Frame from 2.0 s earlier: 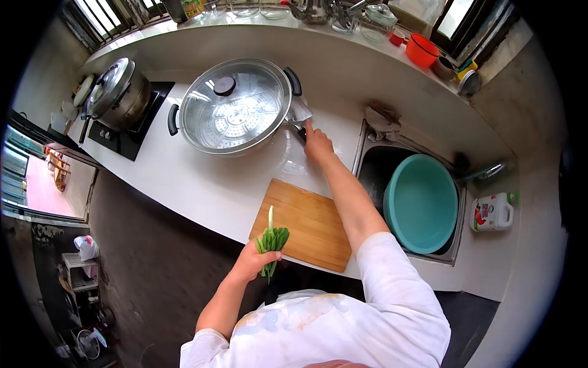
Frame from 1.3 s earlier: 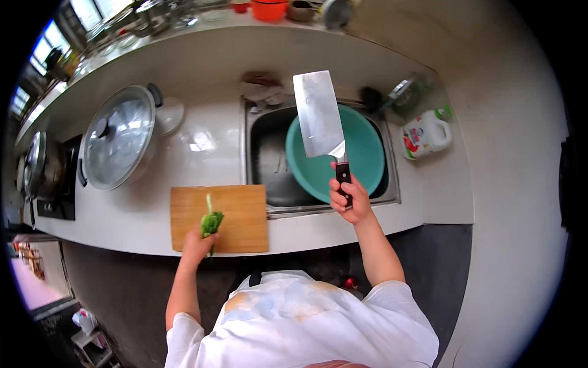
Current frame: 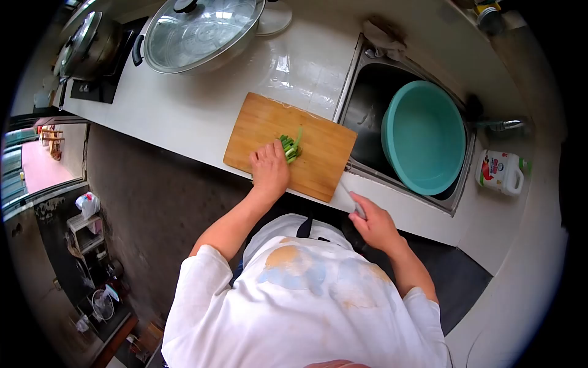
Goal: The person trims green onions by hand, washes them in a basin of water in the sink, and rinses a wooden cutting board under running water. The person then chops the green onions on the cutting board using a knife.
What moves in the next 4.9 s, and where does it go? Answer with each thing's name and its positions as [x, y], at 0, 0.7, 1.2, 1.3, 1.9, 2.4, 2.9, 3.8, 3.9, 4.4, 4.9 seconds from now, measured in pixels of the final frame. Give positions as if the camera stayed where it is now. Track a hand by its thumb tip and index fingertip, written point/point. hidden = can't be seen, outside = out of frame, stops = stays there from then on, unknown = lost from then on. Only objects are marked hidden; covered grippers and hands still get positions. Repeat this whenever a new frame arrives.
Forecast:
bunch of green onions: [287, 150] [287, 149] [287, 151] [286, 151] [283, 141] [282, 144] [237, 125] [407, 73] [411, 76] [266, 120] [264, 149]
cleaver with dark handle: [349, 196] [308, 168] [306, 169] [306, 169] [324, 165] [364, 154] [344, 145] [434, 175] [438, 177] [397, 155] [347, 156]
wooden cutting board: [291, 147] [291, 147] [291, 147] [291, 147] [291, 147] [291, 147] [289, 147] [390, 132] [394, 135] [317, 152] [278, 155]
left hand: [280, 158]/[276, 142] [278, 156]/[275, 145] [278, 160]/[276, 151] [277, 161]/[276, 151] [282, 150]/[275, 134] [277, 150]/[277, 136] [238, 133]/[232, 121] [399, 80]/[403, 55] [403, 82]/[407, 59] [262, 129]/[257, 111] [257, 156]/[254, 144]
right hand: [355, 216]/[356, 194] [331, 207]/[333, 189] [333, 210]/[334, 193] [334, 210]/[336, 193] [337, 213]/[338, 194] [355, 192]/[358, 180] [337, 186]/[342, 165] [416, 210]/[420, 189] [420, 211]/[424, 191] [383, 201]/[382, 183] [341, 200]/[344, 181]

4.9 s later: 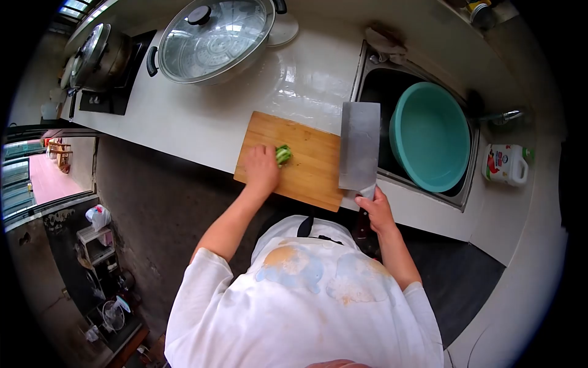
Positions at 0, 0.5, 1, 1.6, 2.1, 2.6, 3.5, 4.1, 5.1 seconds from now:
bunch of green onions: [280, 155] [286, 160] [281, 156] [269, 158] [267, 158] [274, 157] [265, 161] stops
cleaver with dark handle: [360, 157] [317, 163] [312, 162] [302, 166] [294, 155] [301, 153] [298, 170] [285, 153] [292, 163]
left hand: [274, 162]/[270, 150] [292, 174]/[276, 139] [288, 172]/[287, 163] [288, 162]/[290, 149] [286, 164]/[290, 149] [289, 173]/[290, 160] [280, 168]/[285, 154] stops
right hand: [357, 200]/[358, 182] [338, 203]/[339, 186] [333, 199]/[335, 183] [330, 206]/[329, 186] [323, 189]/[320, 171] [325, 188]/[325, 173] [327, 209]/[326, 190] [315, 186]/[312, 169] [322, 196]/[320, 179]

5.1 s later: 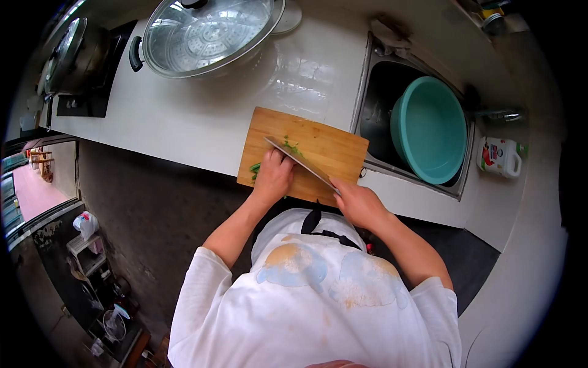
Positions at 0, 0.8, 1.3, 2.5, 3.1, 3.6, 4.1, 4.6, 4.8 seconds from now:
cleaver with dark handle: [303, 164] [296, 162] [297, 163] [297, 159] [289, 154] [305, 172] [293, 165] [298, 162] [286, 157]
left hand: [288, 167]/[295, 153] [289, 166]/[294, 155] [290, 167]/[292, 159] [288, 170]/[291, 165] [288, 169]/[289, 163] stops
right hand: [336, 197]/[333, 180] [333, 193]/[329, 177] [331, 193]/[327, 177] [330, 191]/[327, 179] [316, 183]/[316, 171] [341, 205]/[340, 193] [330, 194]/[327, 182] [330, 193]/[328, 183] [315, 182]/[315, 173]

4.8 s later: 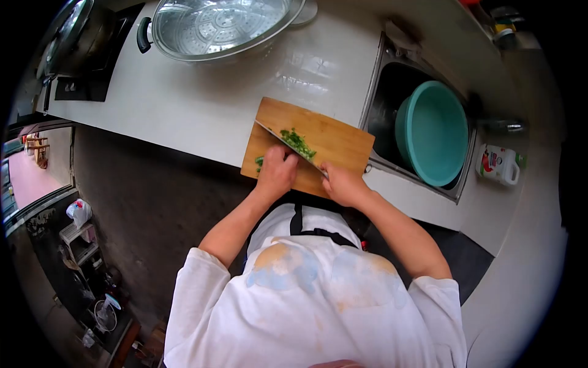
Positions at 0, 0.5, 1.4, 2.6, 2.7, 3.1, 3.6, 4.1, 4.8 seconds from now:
cleaver with dark handle: [294, 150] [310, 163] [302, 157] [290, 148] [295, 152] [288, 146] [287, 151] [286, 149] [295, 159]
right hand: [322, 177]/[322, 168] [344, 196]/[343, 185] [329, 185]/[330, 177] [322, 181]/[323, 173] [327, 185]/[327, 174] [318, 175]/[321, 168] [318, 181]/[320, 174] [317, 179]/[318, 171] [331, 189]/[332, 181]

